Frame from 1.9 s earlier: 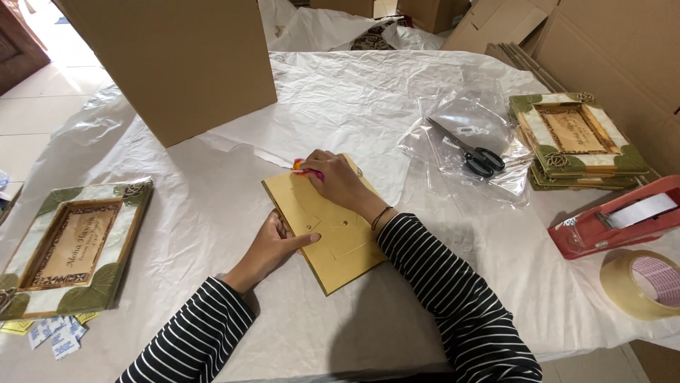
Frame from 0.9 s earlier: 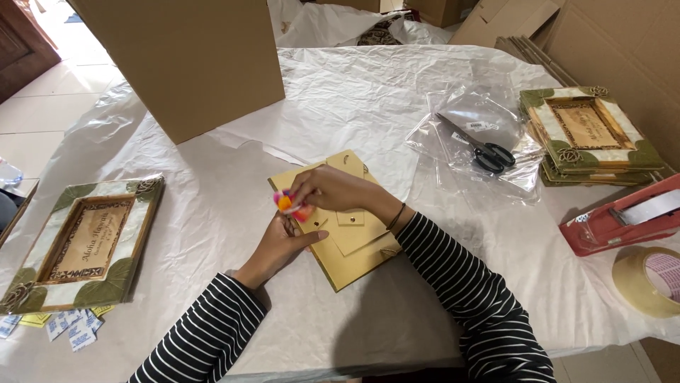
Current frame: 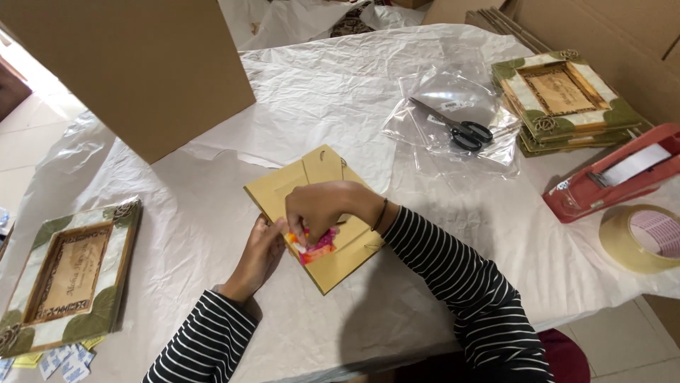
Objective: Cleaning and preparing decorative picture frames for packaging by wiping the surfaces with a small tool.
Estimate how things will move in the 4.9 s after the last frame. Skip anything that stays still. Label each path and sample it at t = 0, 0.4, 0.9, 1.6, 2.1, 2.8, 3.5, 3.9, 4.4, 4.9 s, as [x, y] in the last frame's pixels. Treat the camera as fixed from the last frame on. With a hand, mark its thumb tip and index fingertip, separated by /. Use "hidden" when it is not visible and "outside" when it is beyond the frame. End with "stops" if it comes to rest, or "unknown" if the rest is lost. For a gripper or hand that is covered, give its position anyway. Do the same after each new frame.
small pink and orange cloth: [316, 244] [322, 258] [328, 205] [319, 151] [326, 148] [315, 155] [335, 161] [340, 200] [352, 182] [353, 176]
left hand: [283, 212]/[286, 204] [288, 217]/[288, 210] [294, 219]/[286, 207] stops
right hand: [312, 247]/[303, 246] [319, 253]/[312, 255] [329, 200]/[319, 200] [327, 148]/[324, 150] [323, 151]/[322, 148] [314, 160]/[310, 154] [336, 168]/[335, 162] [340, 207]/[330, 199] [354, 178]/[355, 172] [362, 182]/[359, 172]

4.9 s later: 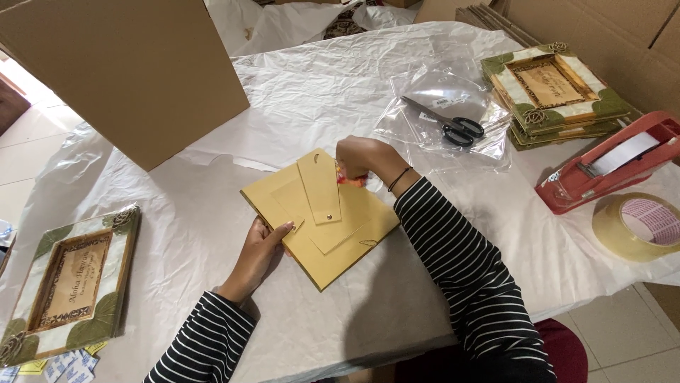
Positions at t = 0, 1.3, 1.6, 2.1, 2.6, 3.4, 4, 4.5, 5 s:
small pink and orange cloth: [348, 177] [345, 164] [354, 188] [355, 205] [359, 188] [318, 212] [310, 224] [314, 226] [295, 222]
left hand: [294, 218]/[286, 210] [292, 221]/[285, 213] [292, 222]/[283, 213] [294, 221]/[284, 212] [293, 222]/[284, 212] [293, 221]/[285, 211] [286, 225]/[285, 214] [274, 224]/[283, 215] [261, 209]/[290, 216]
right hand: [358, 181]/[354, 172] [340, 168]/[339, 162] [343, 194]/[339, 188] [345, 206]/[345, 201] [355, 186]/[356, 179] [314, 208]/[314, 204] [303, 226]/[303, 221] [303, 228]/[300, 223] [279, 224]/[276, 218]

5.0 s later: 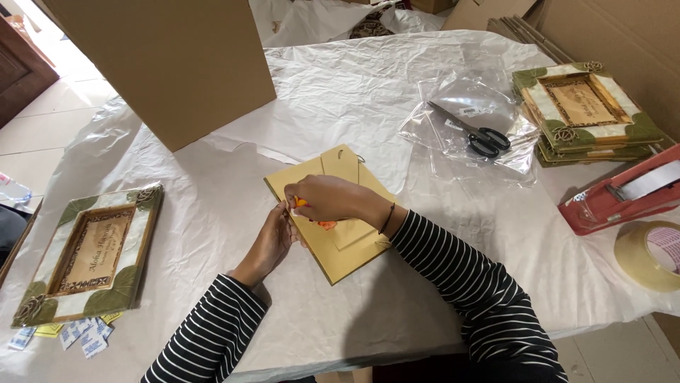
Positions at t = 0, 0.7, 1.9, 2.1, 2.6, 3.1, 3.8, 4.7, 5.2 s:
small pink and orange cloth: [316, 215] [344, 259] [387, 214] [389, 214] [378, 229] [380, 228] [380, 226] [384, 218] [386, 216]
left hand: [282, 199]/[309, 209] [307, 213]/[303, 206] [311, 215]/[306, 204] stops
right hand: [299, 216]/[297, 209] [330, 269]/[322, 264] [381, 219]/[372, 209] [383, 218]/[373, 208] [367, 232]/[358, 218] [365, 233]/[361, 221] [362, 235]/[359, 217] [368, 235]/[365, 205] [373, 232]/[368, 206]

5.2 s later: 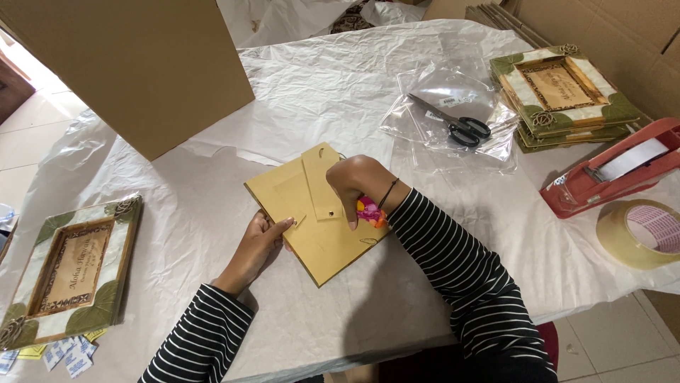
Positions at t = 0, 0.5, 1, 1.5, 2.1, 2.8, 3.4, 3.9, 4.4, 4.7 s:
small pink and orange cloth: [370, 212] [369, 211] [371, 208] [369, 210] [368, 214] [357, 231] [368, 223] [374, 215] [377, 201] [363, 189]
right hand: [358, 229]/[352, 203] [360, 229]/[349, 202] [362, 226]/[354, 204] [365, 227]/[350, 200] [362, 225]/[349, 201] [338, 242]/[333, 233] [357, 227]/[351, 217] [366, 218]/[357, 207] [362, 203]/[360, 193] [346, 188]/[346, 182]

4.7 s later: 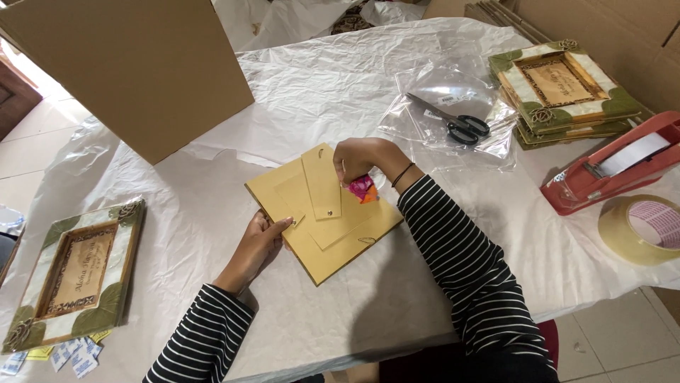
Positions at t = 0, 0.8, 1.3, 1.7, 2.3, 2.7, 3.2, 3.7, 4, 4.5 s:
small pink and orange cloth: [362, 188] [359, 224] [357, 225] [368, 198] [353, 174] [357, 184] [336, 218] [343, 232] [340, 213] [336, 233]
right hand: [345, 188]/[345, 182] [341, 234]/[336, 225] [352, 234]/[336, 220] [368, 203]/[356, 186] [353, 177]/[346, 172] [355, 188]/[351, 182] [331, 224]/[326, 219] [333, 239]/[329, 232] [335, 241]/[321, 232] [327, 264]/[307, 235]

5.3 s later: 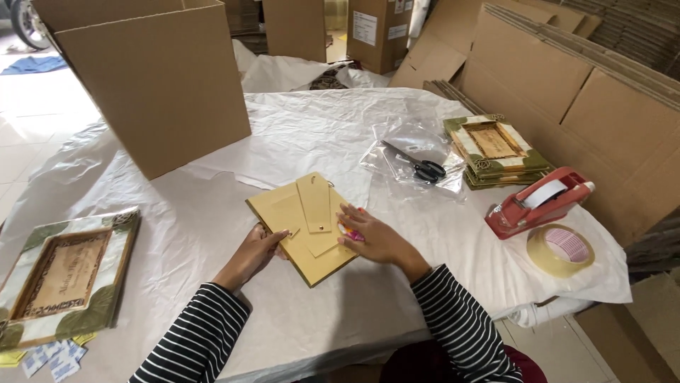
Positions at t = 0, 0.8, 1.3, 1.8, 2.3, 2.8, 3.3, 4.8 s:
small pink and orange cloth: [351, 231] [362, 237] [373, 241] [362, 248] [343, 239] [366, 224] [339, 237] [343, 243]
right hand: [341, 242]/[337, 216] [354, 248]/[345, 232] [354, 244]/[355, 224] [341, 260]/[338, 238] [332, 266]/[328, 238] [369, 233]/[360, 220] [333, 241]/[324, 233] [340, 245]/[333, 246]

